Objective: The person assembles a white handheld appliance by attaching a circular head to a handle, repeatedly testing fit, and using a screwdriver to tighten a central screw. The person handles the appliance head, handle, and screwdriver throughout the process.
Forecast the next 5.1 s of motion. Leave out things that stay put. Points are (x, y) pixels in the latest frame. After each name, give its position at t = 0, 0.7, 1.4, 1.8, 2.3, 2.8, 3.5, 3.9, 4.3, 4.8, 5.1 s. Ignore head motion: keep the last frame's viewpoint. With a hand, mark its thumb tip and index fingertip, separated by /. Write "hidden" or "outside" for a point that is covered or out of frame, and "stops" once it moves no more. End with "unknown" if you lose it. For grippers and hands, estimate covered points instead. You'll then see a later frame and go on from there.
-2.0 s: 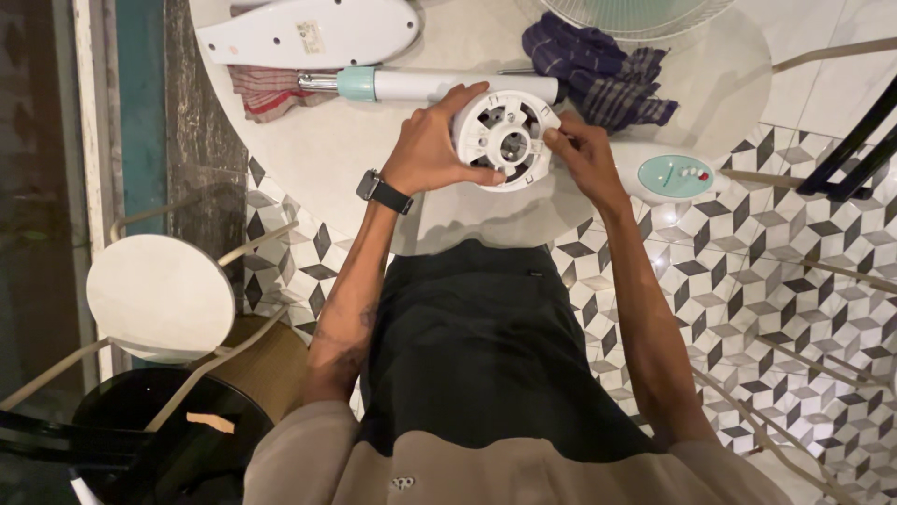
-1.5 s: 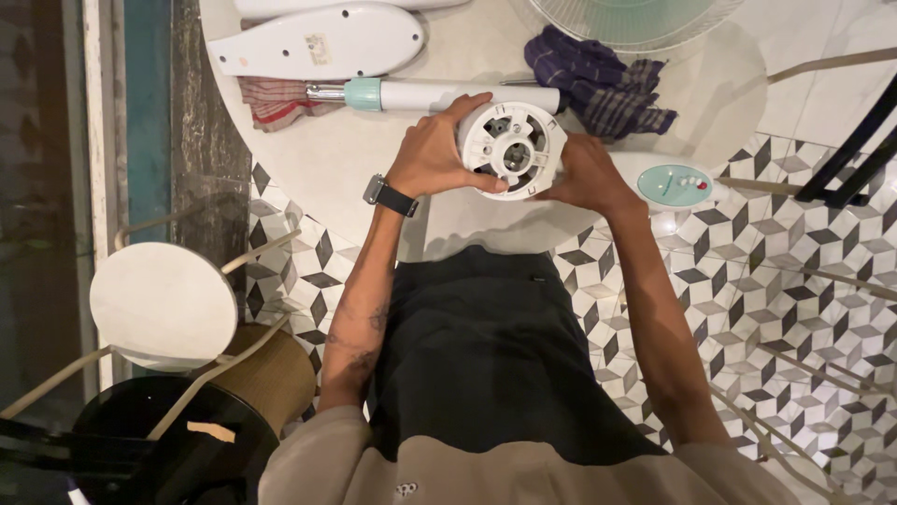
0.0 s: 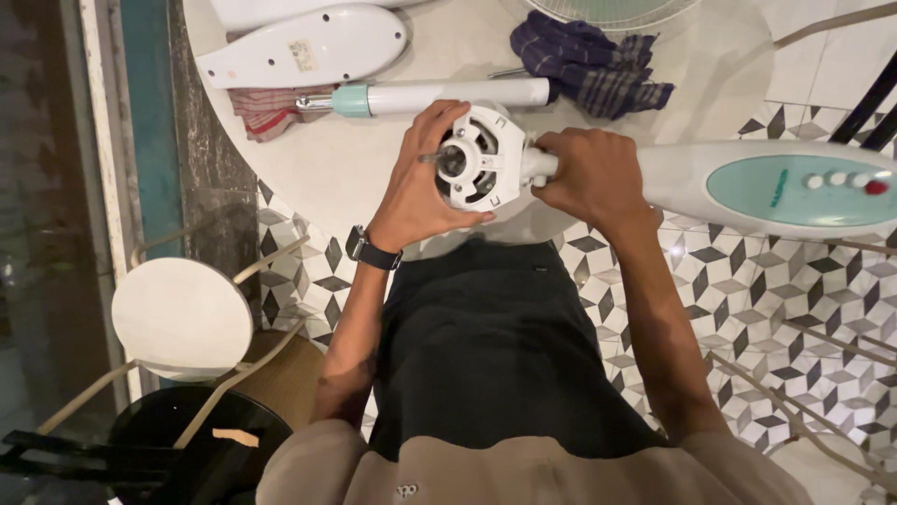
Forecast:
white fan motor head with control-panel handle: (484, 161) (479, 138) (493, 107) (496, 106) (498, 105) (491, 108) (483, 98) (483, 95) (483, 109) (488, 131) (486, 132)
left hand: (489, 219)/(467, 101) (484, 195)/(448, 90) (501, 172)/(464, 51) (497, 171)/(473, 50) (498, 165)/(478, 50) (494, 177)/(484, 56) (480, 153)/(478, 39) (494, 136)/(463, 37) (513, 150)/(464, 88) (508, 154)/(471, 96) (507, 151)/(473, 95)
right hand: (536, 185)/(538, 152) (534, 160)/(539, 125) (536, 148)/(546, 109) (537, 145)/(541, 110) (539, 148)/(543, 111) (540, 143)/(541, 113) (525, 151)/(500, 69) (536, 147)/(506, 61) (531, 148)/(507, 57) (527, 165)/(505, 80) (524, 170)/(507, 80)

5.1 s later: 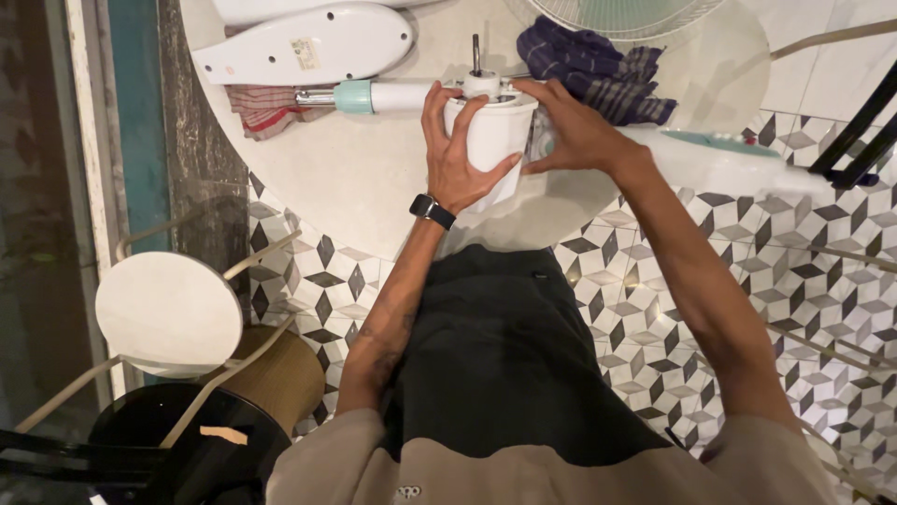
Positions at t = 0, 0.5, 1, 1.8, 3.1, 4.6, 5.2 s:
white fan motor head with control-panel handle: (493, 137) (494, 141) (489, 143) (487, 148) (490, 152) (487, 167) (487, 157)
left hand: (514, 157)/(483, 100) (514, 155)/(482, 103) (515, 150)/(479, 104) (475, 125)/(446, 83) (490, 123)/(465, 101) (445, 152)/(445, 128) (472, 192)/(462, 154)
right hand: (530, 176)/(517, 85) (513, 153)/(511, 84) (510, 138)/(511, 94) (518, 145)/(514, 100) (507, 163)/(515, 99) (526, 171)/(533, 135) (514, 189)/(529, 151)

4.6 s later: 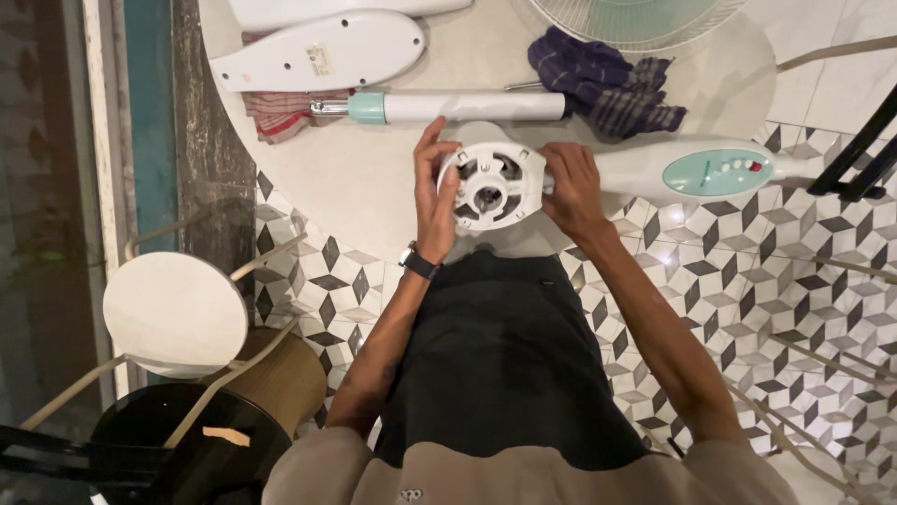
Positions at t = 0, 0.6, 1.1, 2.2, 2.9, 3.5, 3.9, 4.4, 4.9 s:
left hand: (453, 169)/(454, 144) (478, 207)/(470, 169) (471, 235)/(469, 201) (481, 246)/(494, 202) (478, 243)/(492, 207) (502, 238)/(512, 192) (498, 241)/(500, 184) (470, 240)/(467, 183) (464, 248)/(466, 189)
right hand: (532, 186)/(540, 151) (520, 204)/(536, 167) (531, 207)/(527, 178) (516, 237)/(511, 189) (520, 241)/(515, 197) (520, 240)/(510, 199) (522, 241)/(510, 200) (496, 242)/(482, 192) (498, 239)/(484, 192)

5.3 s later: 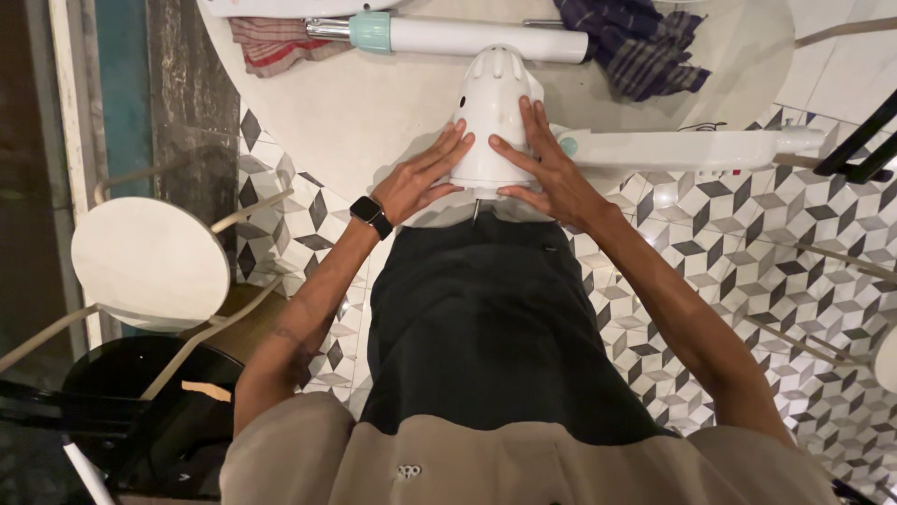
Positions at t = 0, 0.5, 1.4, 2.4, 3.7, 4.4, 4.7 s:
white fan motor head with control-panel handle: (498, 121) (496, 121) (506, 128) (701, 98) (515, 71) (498, 60) (492, 72)
left hand: (454, 193)/(472, 137) (455, 190)/(469, 143) (465, 201)/(458, 127) (607, 258)/(639, 105) (535, 141)/outside (507, 104)/(429, 10) (445, 56)/(439, 18)
right hand: (501, 197)/(489, 143) (496, 198)/(487, 149) (551, 180)/(551, 102) (692, 145)/(719, 105) (566, 160)/(573, 41) (536, 144)/(552, 45) (525, 149)/(535, 55)

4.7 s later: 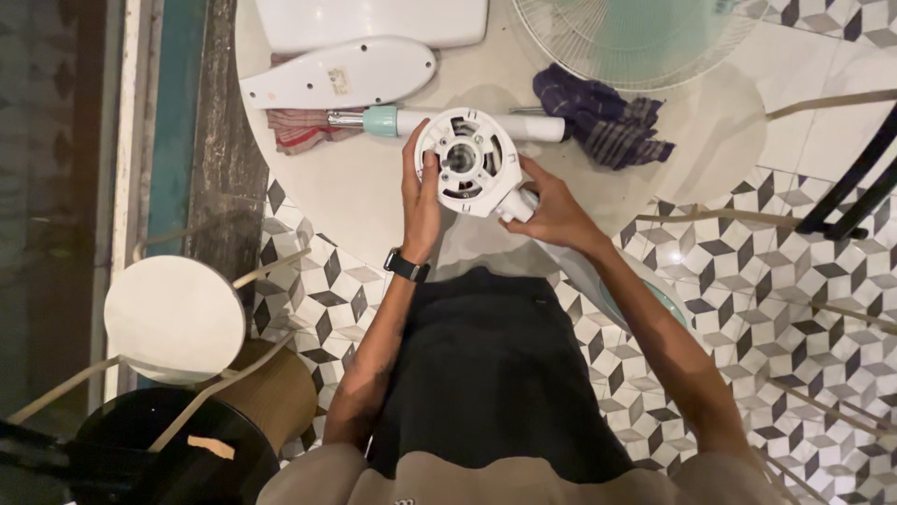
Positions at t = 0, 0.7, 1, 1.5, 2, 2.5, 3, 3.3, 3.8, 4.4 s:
white fan motor head with control-panel handle: (469, 163) (469, 162) (477, 160) (483, 168) (485, 166) (479, 156) (461, 168) (413, 168) (405, 175) (412, 174)
white oval plastic cover with sticker: (339, 74) (339, 74) (339, 74) (339, 74) (339, 74) (339, 74) (339, 74) (339, 74) (365, 82) (422, 38)
left hand: (430, 153)/(427, 123) (430, 147)/(434, 128) (447, 155)/(421, 128) (501, 214)/(513, 207) (497, 208)/(491, 197) (518, 208)/(513, 190) (517, 217)/(522, 203) (479, 208)/(488, 191) (468, 206)/(475, 196) (475, 209)/(484, 198)
right hand: (499, 223)/(506, 149) (497, 221)/(500, 162) (500, 226)/(515, 158) (502, 232)/(526, 146) (501, 232)/(523, 150) (502, 235)/(511, 148) (491, 247)/(518, 121) (511, 139)/(518, 92) (423, 111)/(407, 43) (472, 84)/(493, 43)

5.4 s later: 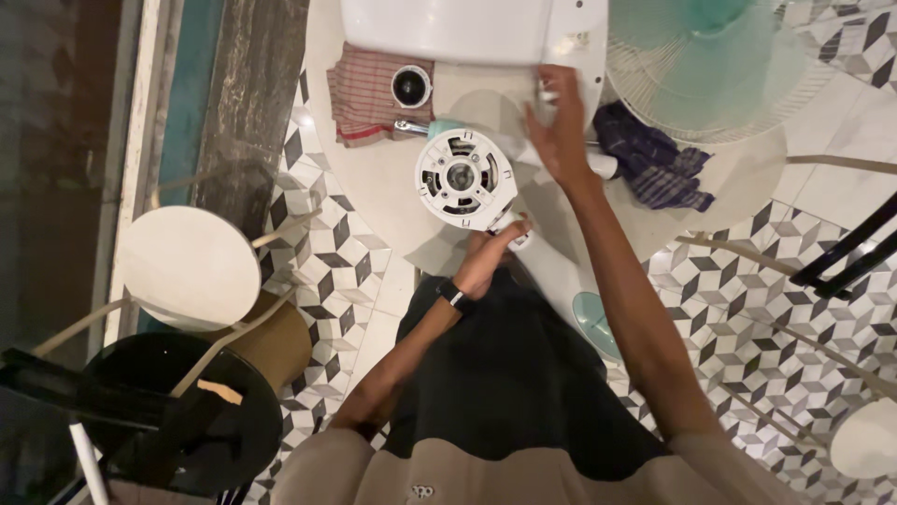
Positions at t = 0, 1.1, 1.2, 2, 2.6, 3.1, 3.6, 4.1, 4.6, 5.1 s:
white fan motor head with control-panel handle: (465, 180) (463, 189) (465, 188) (468, 185) (498, 178) (513, 171) (512, 178) (540, 186) (533, 172) (538, 174)
small round white collar with black centre: (409, 86) (488, 100) (487, 102) (481, 98) stops
small metal screw: hidden hidden hidden (422, 91) (488, 91) (519, 104) (520, 111) (557, 94) hidden hidden
left hand: (522, 228)/(524, 222) (524, 231)/(521, 222) (523, 231)/(521, 223) (526, 230)/(520, 216) (549, 238)/(547, 231) (558, 228)/(555, 221) (568, 256)/(558, 241) (591, 279)/(579, 244) (590, 267)/(580, 231) (590, 276)/(578, 242)
right hand: (527, 109)/(539, 72) (502, 123)/(478, 83) (501, 125)/(476, 81) (433, 102)/(433, 93) (494, 91)/(498, 84) (523, 105)/(532, 103) (523, 112)/(533, 107) (562, 96)/(575, 92) (609, 216)/(619, 212) (585, 239)/(571, 236)

